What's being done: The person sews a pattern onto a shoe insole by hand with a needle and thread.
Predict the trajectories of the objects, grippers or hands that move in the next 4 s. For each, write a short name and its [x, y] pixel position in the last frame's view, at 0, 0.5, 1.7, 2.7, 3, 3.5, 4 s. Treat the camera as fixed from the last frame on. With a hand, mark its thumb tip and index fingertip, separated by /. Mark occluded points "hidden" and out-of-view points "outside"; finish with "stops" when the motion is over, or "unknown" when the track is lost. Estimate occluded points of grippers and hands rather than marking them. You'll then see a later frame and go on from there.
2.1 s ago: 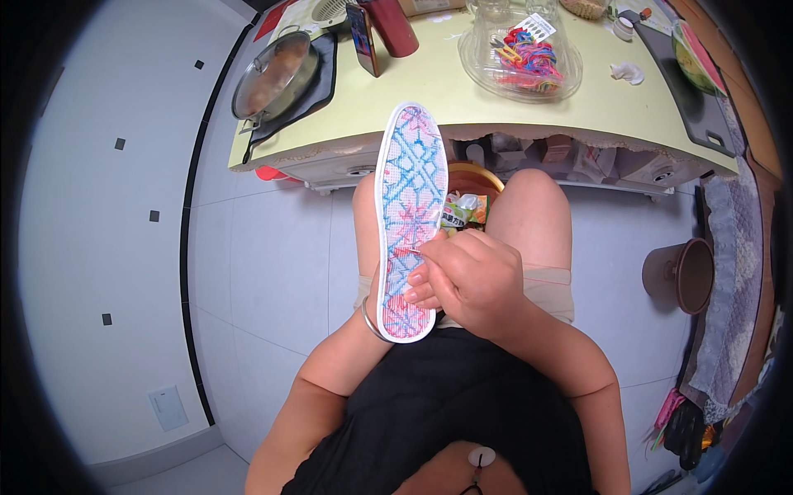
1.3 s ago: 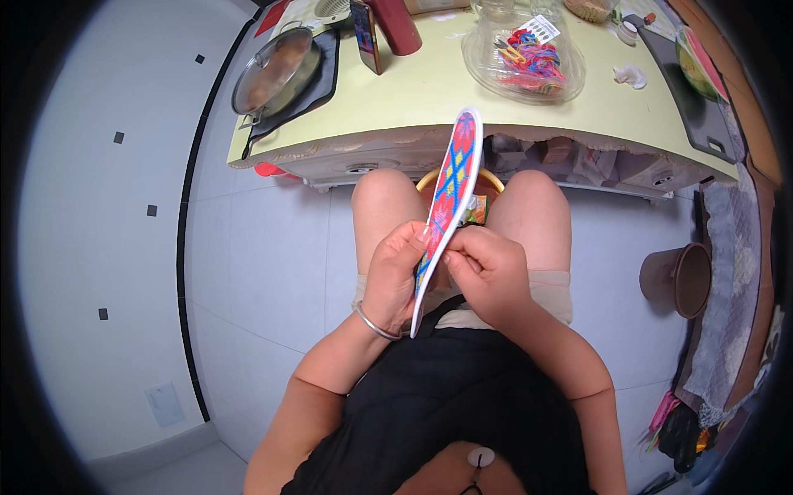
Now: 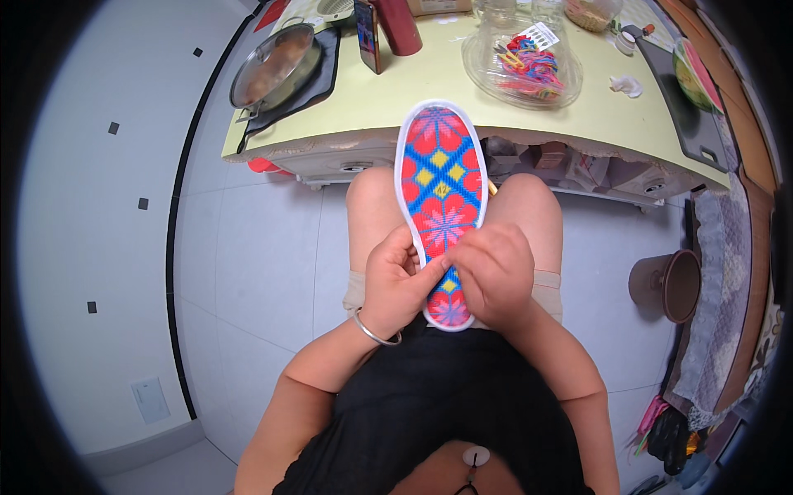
colorful embroidered shoe insole: [444, 217] [256, 189] [415, 224] [436, 219] [435, 215] [450, 235] [460, 241]
sewing needle with red thread: [447, 254] [735, 287] [437, 252] [437, 252] [444, 250] [462, 271] hidden
left hand: [447, 252]/[443, 225] [263, 208]/[259, 203] [422, 258]/[419, 226] [432, 263]/[424, 250] [431, 261]/[425, 250] [428, 260]/[435, 234] [429, 264]/[436, 235]
right hand: [459, 259]/[456, 247] [744, 278]/[744, 283] [453, 259]/[455, 257] [447, 267]/[453, 263] [449, 259]/[459, 259] [457, 252]/[447, 234] [524, 206]/[517, 202]

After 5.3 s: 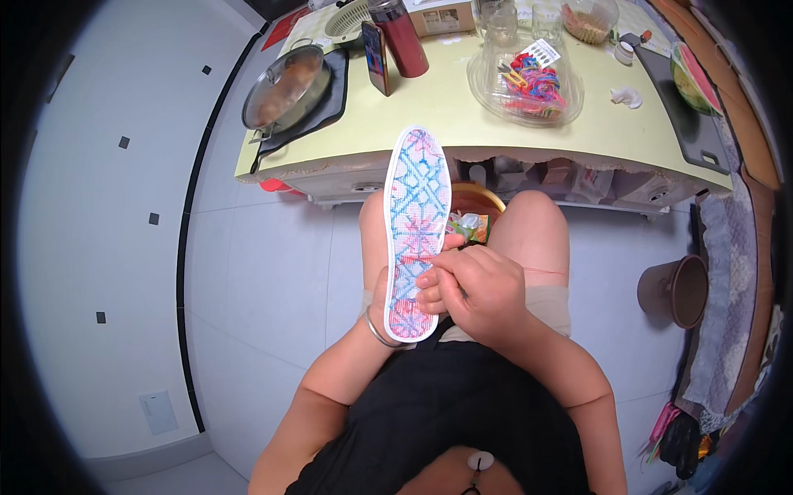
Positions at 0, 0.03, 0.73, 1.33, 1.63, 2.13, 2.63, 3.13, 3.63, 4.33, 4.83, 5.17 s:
colorful embroidered shoe insole: [416, 233] [416, 234] [422, 232] [461, 242] [463, 243] [460, 235] [275, 216] [425, 236] [431, 242] [440, 241] [456, 241] [459, 249]
sewing needle with red thread: [423, 259] [422, 260] [422, 262] [440, 264] [449, 264] [464, 265] [744, 287] [456, 272] [453, 269] [455, 272] [454, 273] hidden
left hand: [414, 240]/[458, 239] [414, 240]/[458, 239] [421, 244]/[461, 241] [452, 274]/[448, 253] [456, 276]/[453, 255] [456, 270]/[455, 250] [280, 238]/[278, 232] [427, 269]/[426, 248] [433, 274]/[432, 253] [439, 282]/[434, 266] [445, 280]/[439, 270] [435, 274]/[442, 255]
right hand: [445, 272]/[442, 262] [443, 273]/[441, 262] [442, 281]/[443, 267] [472, 260]/[466, 248] [471, 260]/[463, 247] [476, 268]/[476, 261] [748, 279]/[749, 277] [476, 278]/[475, 272] [467, 279]/[468, 271] [465, 286]/[467, 277] [461, 277]/[466, 274] [478, 257]/[474, 250]

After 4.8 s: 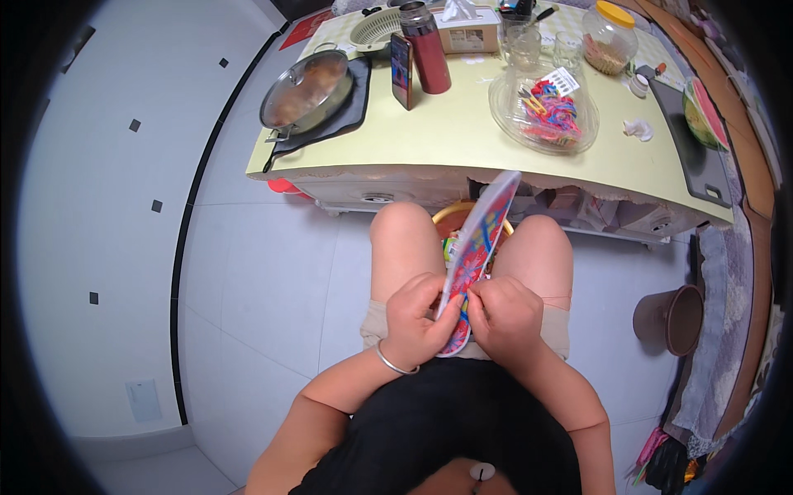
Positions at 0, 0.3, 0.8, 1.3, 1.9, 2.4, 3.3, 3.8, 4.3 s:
colorful embroidered shoe insole: [472, 260] [474, 268] [479, 275] [260, 226] [425, 246] [430, 248] [462, 257] [468, 263] [355, 219]
sewing needle with red thread: [467, 291] hidden hidden hidden [440, 273] [432, 274] [458, 282] [470, 286] [704, 260]
left hand: [458, 297]/[453, 287] [449, 290]/[457, 273] [448, 300]/[455, 279] [276, 233]/[285, 218] [423, 240]/[457, 265] [426, 248]/[460, 256] [454, 282]/[449, 263] [463, 287]/[459, 265] [351, 255]/[344, 243]
right hand: [473, 295]/[479, 293] [491, 277]/[487, 270] [501, 257]/[491, 242] [742, 314]/[743, 311] [461, 283]/[460, 275] [452, 287]/[451, 276] [476, 279]/[470, 268] [482, 291]/[485, 279] [728, 271]/[729, 269]

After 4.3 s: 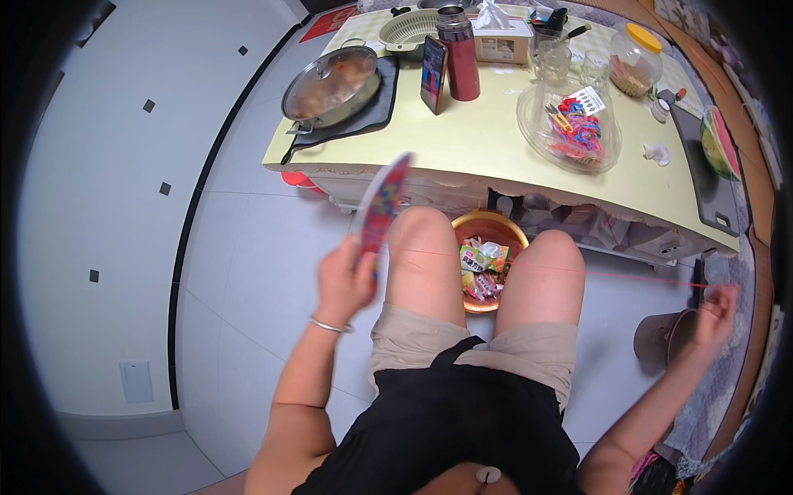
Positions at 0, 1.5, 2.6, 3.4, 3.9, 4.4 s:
colorful embroidered shoe insole: [378, 220] [467, 266] [472, 261] [491, 279] [384, 215] [397, 243]
sewing needle with red thread: [709, 286] [491, 296] [493, 297] [492, 312] [613, 277] [668, 266]
left hand: [370, 256]/[364, 244] [473, 299]/[470, 272] [475, 301]/[473, 276] [470, 303]/[473, 280] [374, 252]/[390, 234] [392, 248]/[412, 259]
right hand: [730, 298]/[731, 296] [504, 301]/[508, 294] [499, 308]/[504, 301] [496, 296]/[486, 290] [635, 265]/[635, 255] [675, 281]/[676, 271]

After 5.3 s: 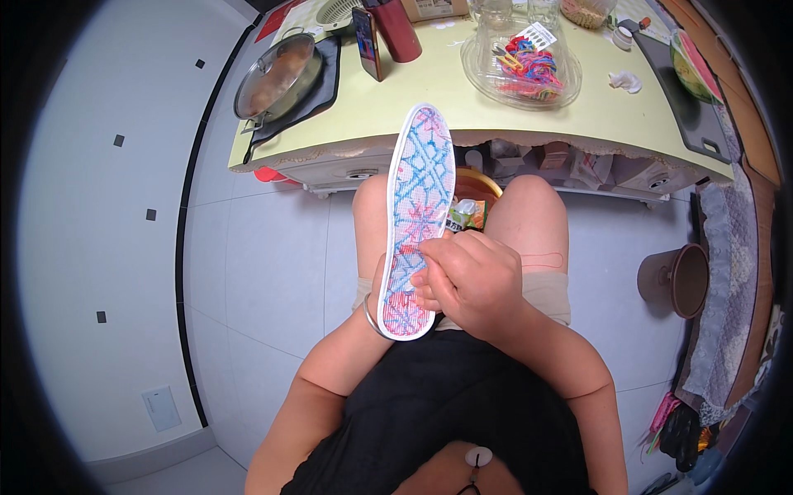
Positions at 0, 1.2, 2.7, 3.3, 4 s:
colorful embroidered shoe insole: [416, 222] [441, 214] [413, 220] [417, 221] [432, 218]
sewing needle with red thread: [415, 250] [449, 245] stops
left hand: [416, 223]/[440, 240] [443, 248]/[437, 221] [419, 254]/[416, 222] [425, 257]/[419, 225] [430, 263]/[427, 240]
right hand: [439, 260]/[433, 251] [477, 241]/[476, 227] [462, 259]/[461, 252] [462, 260]/[464, 252] [459, 265]/[466, 259]

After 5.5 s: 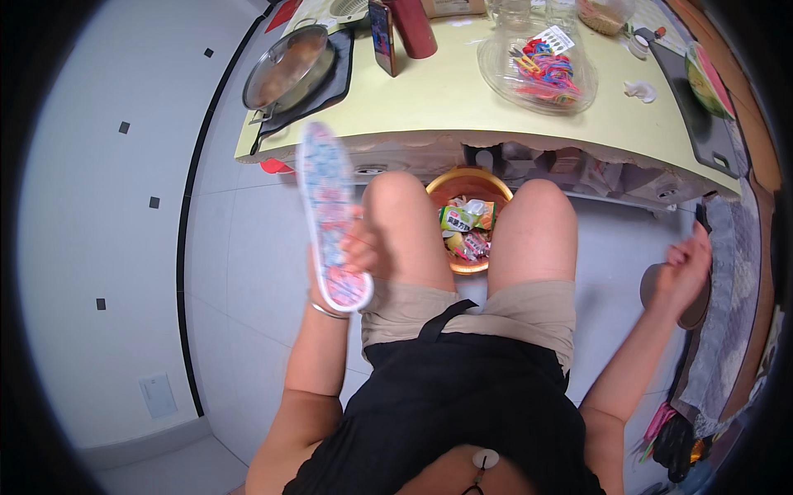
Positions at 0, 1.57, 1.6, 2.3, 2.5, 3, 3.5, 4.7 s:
colorful embroidered shoe insole: [330, 215] [453, 221] [450, 219] [447, 215] [439, 203] [312, 194] [435, 227] [449, 229]
sewing needle with red thread: [695, 226] [477, 248] [477, 249] [463, 246] [492, 229] [732, 286] [465, 254] [458, 260]
left hand: [329, 223]/[354, 211] [445, 245]/[451, 226] [444, 245]/[447, 225] [449, 249]/[439, 222] [439, 238]/[429, 213] [314, 217]/[305, 206] [436, 257]/[432, 228] [447, 269]/[439, 253]
right hand: [695, 242]/[699, 229] [468, 253]/[462, 242] [471, 249]/[466, 236] [479, 248]/[482, 237] [535, 249]/[538, 234] [742, 274]/[743, 277] [481, 261]/[482, 253] [472, 275]/[472, 265]

